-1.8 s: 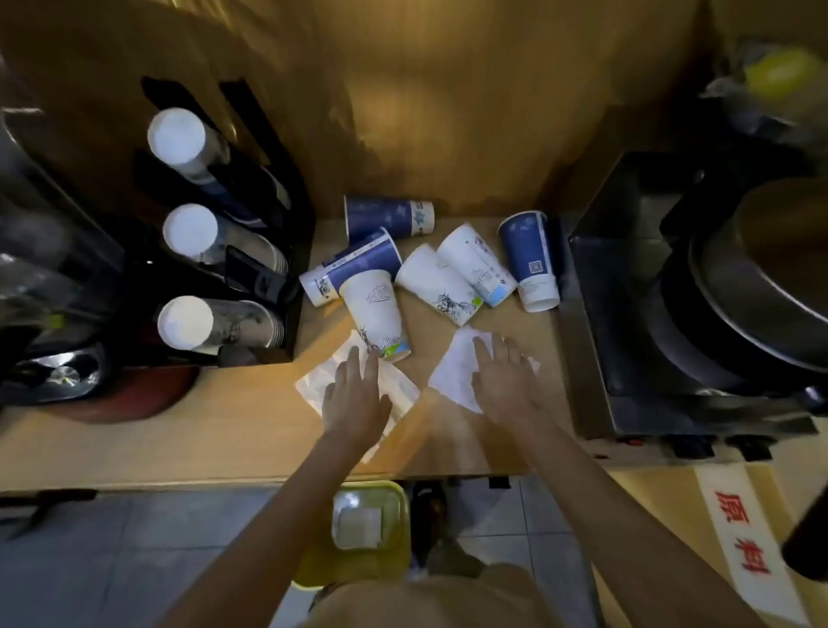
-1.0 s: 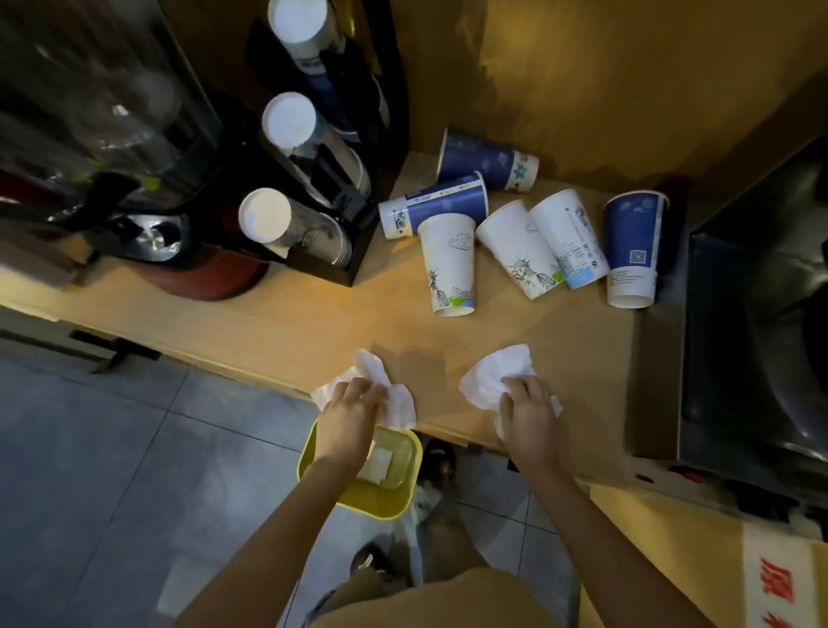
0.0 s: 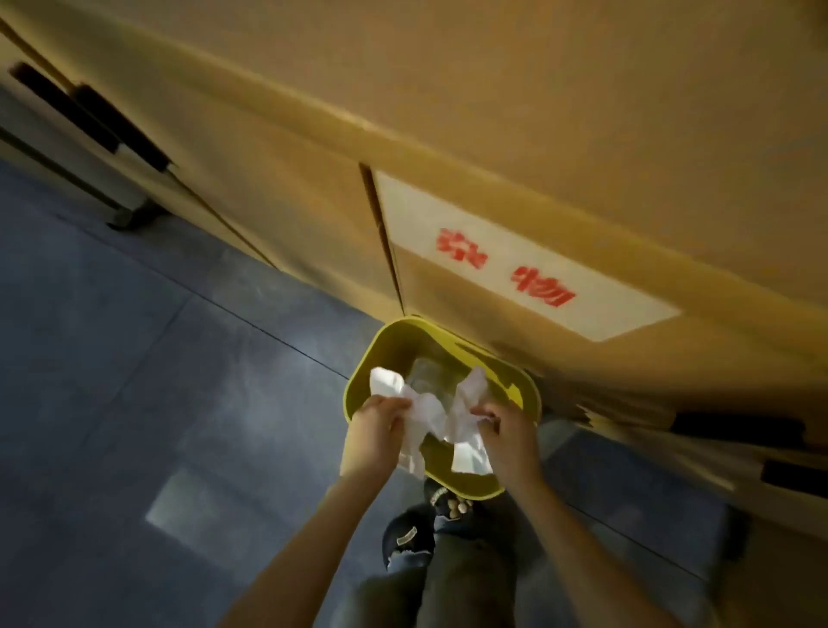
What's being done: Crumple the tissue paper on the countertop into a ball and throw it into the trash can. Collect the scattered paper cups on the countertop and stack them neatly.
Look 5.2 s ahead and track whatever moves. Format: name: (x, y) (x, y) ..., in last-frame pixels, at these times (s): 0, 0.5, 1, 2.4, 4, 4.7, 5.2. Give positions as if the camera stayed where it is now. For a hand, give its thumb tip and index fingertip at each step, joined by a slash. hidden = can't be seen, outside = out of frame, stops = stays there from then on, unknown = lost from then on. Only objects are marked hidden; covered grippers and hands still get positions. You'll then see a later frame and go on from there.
white tissue paper: (406, 414) (425, 390) (437, 407) hidden hidden hidden hidden
left hand: (397, 415)/(407, 399) (420, 401)/(416, 387) (432, 352)/(421, 375) outside unknown
right hand: (484, 425)/(470, 418) (464, 413)/(466, 404) (467, 360)/(470, 380) outside outside outside unknown

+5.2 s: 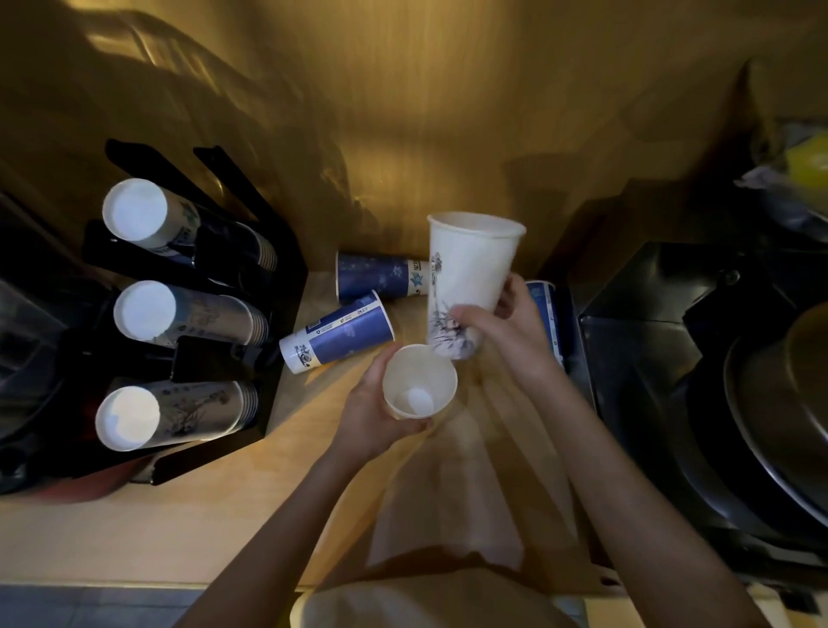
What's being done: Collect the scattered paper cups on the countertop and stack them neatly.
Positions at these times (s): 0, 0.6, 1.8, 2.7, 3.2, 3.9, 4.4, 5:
white printed paper cup: (419, 383) (417, 387) (572, 427) hidden hidden (569, 429) stops
white printed paper cup: (418, 394) (418, 395) (562, 429) hidden hidden (557, 435) stops
white paper cup with light blue base: (467, 282) (417, 377) (579, 421) hidden hidden (574, 426) stops
dark blue paper cup: (382, 277) (382, 277) (382, 277) (381, 272) (384, 282) (433, 313) (434, 344) (433, 352)
dark blue paper cup: (339, 333) (339, 333) (339, 333) (347, 329) (350, 342) (350, 357) (382, 257) (423, 309)
left hand: (436, 423)/(402, 344) (442, 415)/(411, 349) (567, 470)/(555, 372) (362, 344)/(336, 282) (353, 355)/(330, 308) (356, 384)/(330, 333) (411, 301)/(349, 243) (454, 352)/(410, 295)
right hand: (449, 313)/(481, 271) (398, 421)/(439, 330) (553, 452)/(590, 397) (407, 290)/(401, 239) (391, 300)/(398, 252) (406, 347)/(442, 312) (408, 378)/(441, 337) (447, 342)/(437, 338)

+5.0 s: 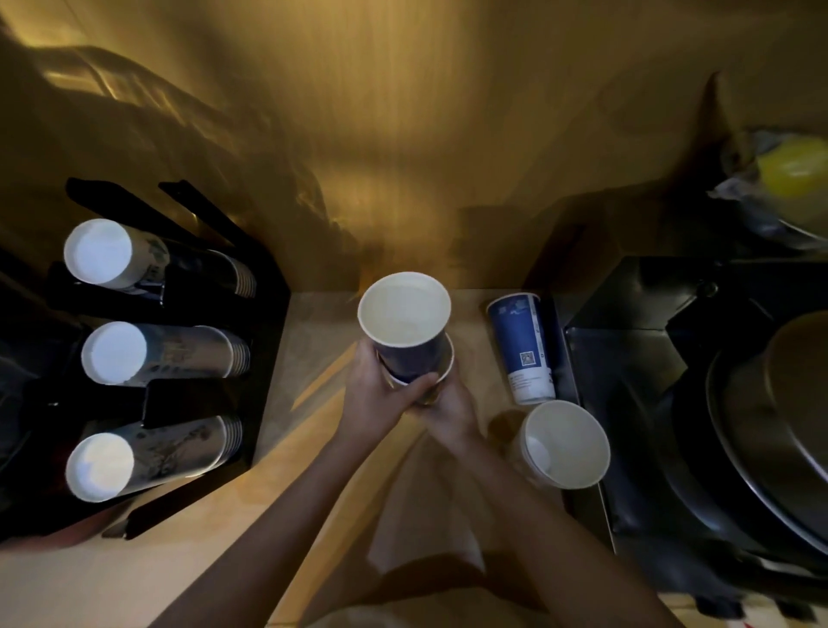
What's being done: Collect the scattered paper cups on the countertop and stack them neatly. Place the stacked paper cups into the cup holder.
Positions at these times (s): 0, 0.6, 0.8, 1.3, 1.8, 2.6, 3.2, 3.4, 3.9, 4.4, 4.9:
dark blue paper cup: (420, 370) (417, 370) (418, 366) (418, 364) (416, 367) (414, 371) (348, 315) (275, 264) (31, 135) (17, 182) (117, 234)
dark blue paper cup: (406, 331) (418, 354) (419, 352) (420, 349) (418, 351) (413, 364) (349, 332) (252, 295) outside outside (54, 239)
dark blue paper cup: (521, 347) (521, 347) (521, 347) (515, 341) (487, 233) (416, 348) (377, 329) (287, 304) outside outside (84, 245)
left hand: (438, 377)/(391, 320) (430, 391)/(392, 317) (435, 394)/(392, 320) (438, 392)/(395, 320) (437, 394)/(400, 323) (434, 397)/(400, 328) (366, 368)/(368, 272) (272, 353)/(328, 305) outside outside (114, 229)/(38, 160)
right hand: (432, 363)/(423, 358) (436, 376)/(437, 360) (486, 316)/(490, 325) (495, 332)/(544, 304) (477, 229)/(513, 203) (415, 386)/(433, 310) (396, 265)/(377, 314) (301, 257)/(280, 289) (1, 254)/(94, 154) (37, 277)/(87, 164) (112, 254)/(119, 187)

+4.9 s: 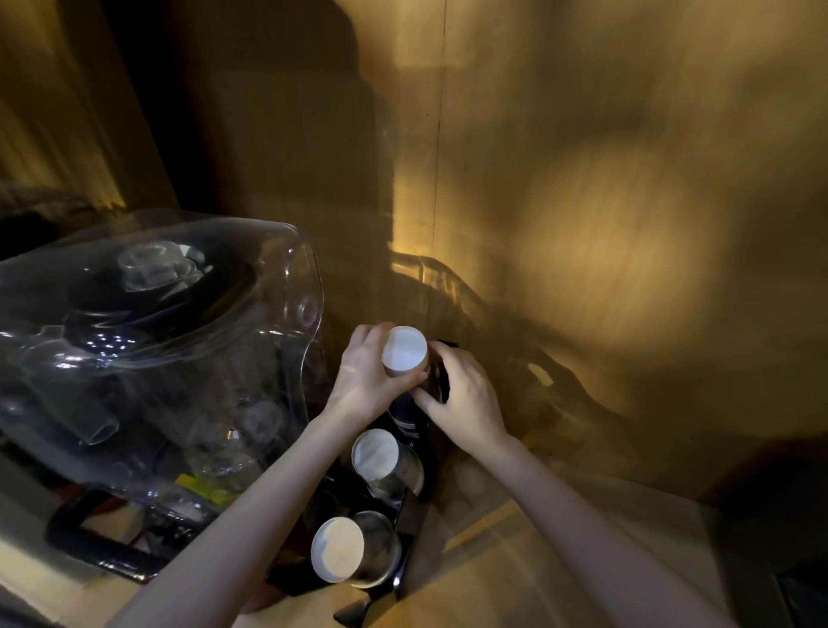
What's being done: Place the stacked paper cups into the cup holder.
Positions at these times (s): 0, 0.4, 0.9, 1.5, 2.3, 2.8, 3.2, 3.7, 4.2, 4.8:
white printed paper cup: outside outside outside outside outside (562, 522) (434, 497) (319, 542) (327, 550) (349, 555)
white printed paper cup: outside outside outside outside outside (547, 492) (437, 473) (337, 519) (338, 535) (358, 546)
white paper cup with light blue base: outside outside outside outside outside (570, 554) (431, 523) (308, 559) (320, 559) (343, 563)
left hand: (426, 372)/(397, 320) (422, 381)/(387, 332) (509, 429)/(500, 372) outside/(778, 618) (684, 596)/outside (555, 539)/(560, 544) (434, 607)/(415, 495) outside/(302, 463) (318, 600)/(316, 496) (344, 583)/(343, 506)
right hand: (413, 386)/(430, 343) (416, 391)/(423, 358) (514, 426)/(508, 392) outside outside (638, 597)/(623, 567) (423, 602)/(465, 507) (280, 614)/(357, 514) (297, 597)/(356, 509) (340, 584)/(353, 524)

